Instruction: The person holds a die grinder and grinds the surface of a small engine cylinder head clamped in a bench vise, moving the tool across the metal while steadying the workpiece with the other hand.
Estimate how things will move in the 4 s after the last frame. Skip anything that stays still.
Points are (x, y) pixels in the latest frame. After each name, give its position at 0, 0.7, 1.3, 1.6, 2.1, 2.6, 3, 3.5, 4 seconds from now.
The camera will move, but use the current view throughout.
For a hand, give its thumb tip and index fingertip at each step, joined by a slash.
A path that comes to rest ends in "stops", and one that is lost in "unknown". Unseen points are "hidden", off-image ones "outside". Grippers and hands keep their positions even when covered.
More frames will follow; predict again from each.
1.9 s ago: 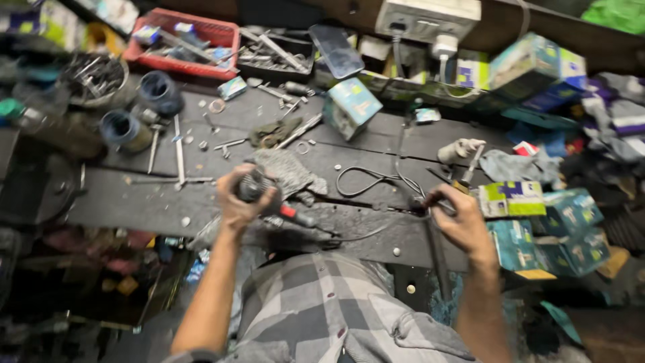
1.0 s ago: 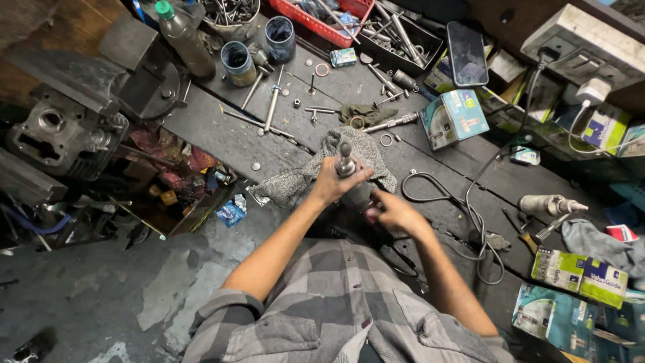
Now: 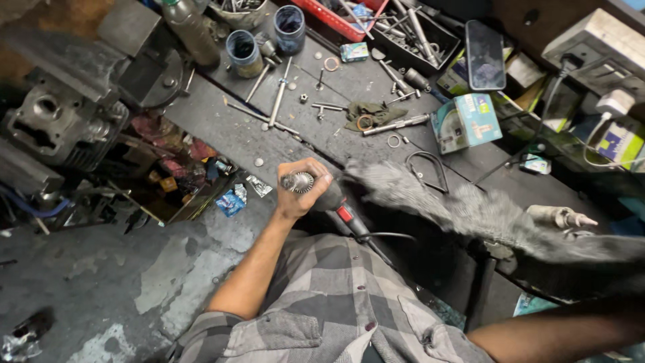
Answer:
grey and black die grinder with red switch: (329, 198) (335, 188) (339, 191) (335, 192) (335, 190) (338, 188) (341, 189) stops
grey speckled cloth: (368, 178) (473, 197) stops
small T-shaped chuck key: (324, 109) (321, 104) (367, 150) (343, 156) (335, 159) hidden hidden hidden hidden
short round-headed grinding bit: (289, 183) (310, 150) (321, 150) (308, 156) (312, 149) (316, 142) (318, 139) (324, 138) (314, 147)
left hand: (327, 175)/(321, 185) (335, 170)/(329, 152) (327, 178)/(332, 156) (327, 179)/(318, 155) (325, 177)/(324, 145) (326, 170)/(322, 154) (329, 163)/(314, 148) (333, 164)/(320, 145) (328, 166)/(316, 146)

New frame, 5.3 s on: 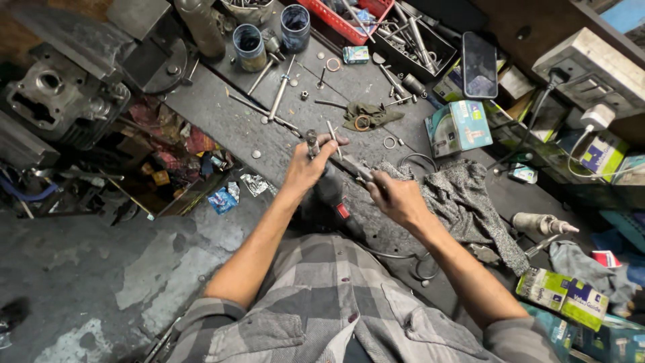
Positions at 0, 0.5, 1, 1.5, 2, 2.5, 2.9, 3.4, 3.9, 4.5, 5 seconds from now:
thick stepped steel rod: (363, 173) (377, 164) (374, 179) (386, 192) (387, 175) (405, 213) (399, 186) (409, 208) (392, 209) (389, 136) (386, 142)
short round-headed grinding bit: (310, 136) (307, 140) (309, 141) (314, 139) (309, 142) (315, 140) (312, 142) (314, 140) (310, 142) (300, 153) (315, 144)
left hand: (333, 145)/(342, 143) (330, 147)/(340, 145) (336, 145)/(345, 144) (337, 145)/(346, 142) (334, 148)/(343, 147) (339, 149)/(347, 145) (336, 147)/(343, 148) (337, 149)/(345, 147) (334, 149)/(341, 145) (330, 156)/(333, 147) (334, 156)/(323, 141)
right hand: (380, 186)/(377, 176) (384, 181)/(384, 177) (382, 190)/(384, 184) (390, 197)/(392, 192) (393, 187)/(400, 188) (398, 207)/(397, 201) (400, 188)/(398, 189) (398, 189)/(401, 195) (379, 191)/(385, 191) (385, 147)/(397, 136) (333, 142)/(331, 146)

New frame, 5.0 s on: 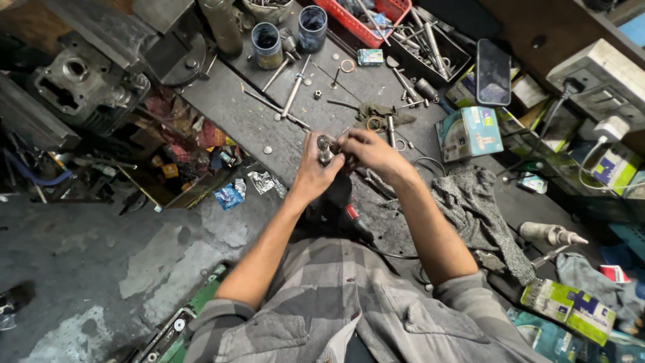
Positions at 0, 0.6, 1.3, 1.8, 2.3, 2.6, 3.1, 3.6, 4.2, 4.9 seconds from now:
grey and black die grinder with red switch: (339, 189) (335, 193) (342, 190) (347, 186) (346, 189) (347, 190) (348, 188) (308, 198) (273, 209) (260, 192)
small T-shaped chuck key: (342, 139) (343, 163) (378, 160) (422, 144) (414, 110) stops
short round-headed grinding bit: (322, 142) (308, 156) (331, 141) (345, 133) (383, 108) (418, 125) stops
left hand: (340, 155)/(330, 140) (335, 164)/(329, 152) (335, 170)/(332, 140) (349, 169)/(333, 132) (337, 155)/(342, 143) (343, 167)/(330, 136) (358, 168)/(346, 141) (317, 195)/(290, 177) (195, 152)/(203, 141) (212, 159)/(220, 157)
right hand: (341, 142)/(338, 146) (340, 172)/(340, 166) (383, 153)/(383, 145) (408, 146)/(425, 129) (375, 120)/(364, 118) (410, 139)/(411, 134) (380, 179)/(375, 168) (324, 224)/(322, 201) (283, 232)/(276, 212) (262, 210)/(273, 217)

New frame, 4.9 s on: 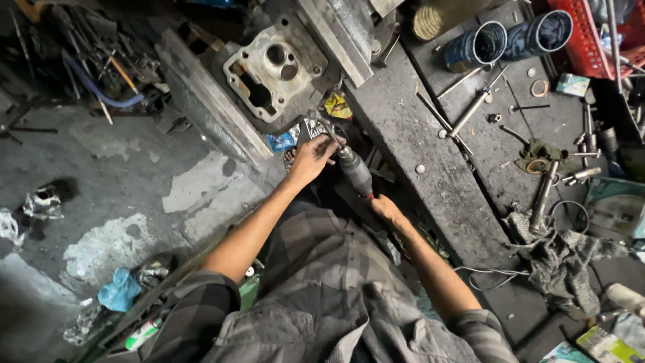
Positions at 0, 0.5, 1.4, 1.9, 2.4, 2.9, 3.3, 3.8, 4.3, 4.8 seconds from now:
grey and black die grinder with red switch: (357, 173) (344, 167) (342, 161) stops
long thin metal bit: (329, 129) (315, 120) (311, 111) (315, 114) (314, 112) (324, 113) (323, 117) stops
left hand: (337, 143)/(343, 140) (326, 134)/(330, 133) (347, 126)/(340, 129) (348, 121)/(346, 120) (346, 126)/(343, 135) (316, 89)/(323, 91) (316, 86)/(331, 87) (321, 91)/(332, 86) (318, 87)/(321, 95) (316, 88)/(306, 89)
right hand: (360, 196)/(364, 201) (347, 188)/(342, 189) (340, 181)/(334, 183) (342, 179)/(326, 181) (340, 176)/(336, 176) (350, 173)/(341, 169) (341, 178)/(341, 171) (344, 181)/(342, 178) (348, 176)/(338, 178) (357, 196)/(336, 179)

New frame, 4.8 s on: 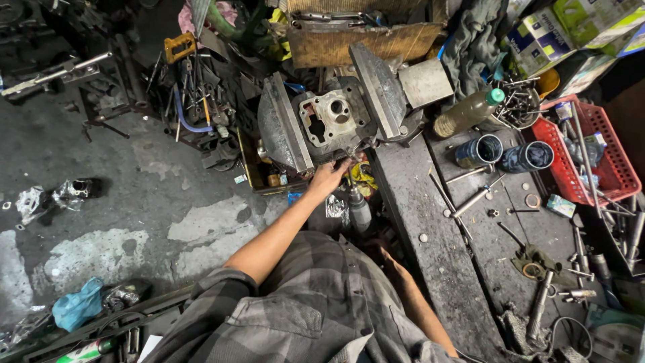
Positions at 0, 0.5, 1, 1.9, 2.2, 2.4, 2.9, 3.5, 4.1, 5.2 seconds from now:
left hand: (354, 154)/(345, 156) (352, 159)/(346, 168) (354, 162)/(344, 172) (352, 161)/(348, 167) (352, 162)/(350, 160) (352, 165)/(350, 165) (350, 165)/(348, 166) (349, 162)/(340, 176) (369, 210)/(365, 190) (370, 208)/(365, 195)
right hand: (365, 246)/(348, 234) (364, 236)/(354, 234) (365, 232)/(357, 232) (365, 233)/(358, 233) (365, 233)/(357, 233) (365, 234)/(358, 234) (366, 234)/(359, 235) (367, 235)/(361, 236) (378, 242)/(361, 232) (354, 135)/(341, 107)

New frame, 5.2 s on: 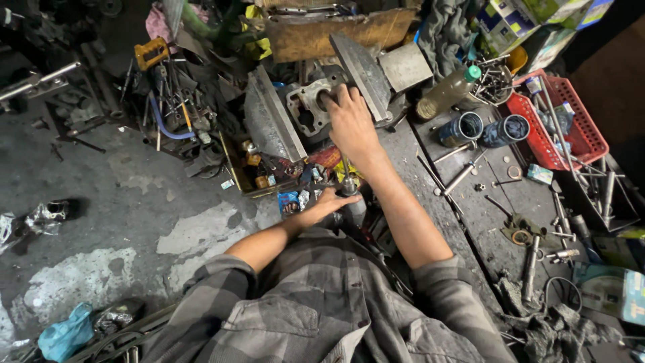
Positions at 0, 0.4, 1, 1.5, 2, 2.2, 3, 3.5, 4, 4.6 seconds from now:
left hand: (363, 197)/(356, 185) (361, 197)/(355, 185) (361, 196)/(356, 184) (358, 198)/(349, 187) (356, 196)/(352, 183) (355, 196)/(352, 183) (354, 195)/(348, 183) (355, 195)/(346, 184) (356, 195)/(349, 182) (349, 195)/(344, 188)
right hand: (341, 125)/(326, 98) (350, 130)/(348, 96) (359, 132)/(351, 99) (355, 131)/(345, 106) (350, 127)/(337, 102) (352, 128)/(336, 101) (355, 129)/(328, 106) (357, 129)/(333, 87) (348, 134)/(334, 82) (375, 189)/(372, 185)

